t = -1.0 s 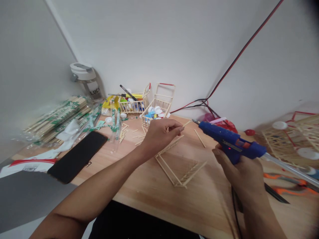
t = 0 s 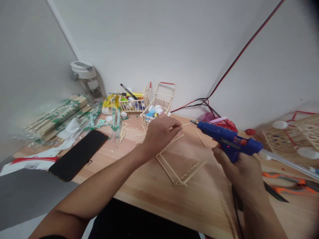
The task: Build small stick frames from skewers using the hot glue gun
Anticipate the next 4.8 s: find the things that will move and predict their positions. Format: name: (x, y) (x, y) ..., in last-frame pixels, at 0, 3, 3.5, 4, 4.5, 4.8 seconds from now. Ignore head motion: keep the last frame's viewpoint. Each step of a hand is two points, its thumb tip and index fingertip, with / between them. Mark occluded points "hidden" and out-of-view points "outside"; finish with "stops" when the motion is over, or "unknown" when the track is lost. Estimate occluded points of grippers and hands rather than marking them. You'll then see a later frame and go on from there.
short wooden skewer piece: (183, 125) (194, 134) (201, 135) (206, 137) (197, 146) (194, 147)
left hand: (180, 127)/(181, 130) (199, 134)/(195, 133) (209, 135)/(203, 135) (188, 137)/(181, 134) (177, 139)/(175, 139) (179, 140)/(177, 139)

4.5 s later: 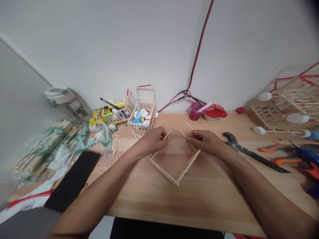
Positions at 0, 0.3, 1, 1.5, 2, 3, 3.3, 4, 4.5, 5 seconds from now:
short wooden skewer piece: (188, 141) (185, 143) (183, 146) (182, 144) (181, 144) (182, 144) stops
left hand: (166, 140)/(165, 140) (168, 141)/(167, 139) (167, 141)/(167, 139) (167, 142)/(167, 138) (167, 141)/(168, 137) (166, 143)/(171, 142) (166, 143)/(170, 144) (166, 143)/(172, 142) stops
right hand: (186, 139)/(191, 144) (184, 141)/(187, 145) (183, 144)/(186, 149) (182, 144)/(186, 149) (182, 145)/(185, 149) stops

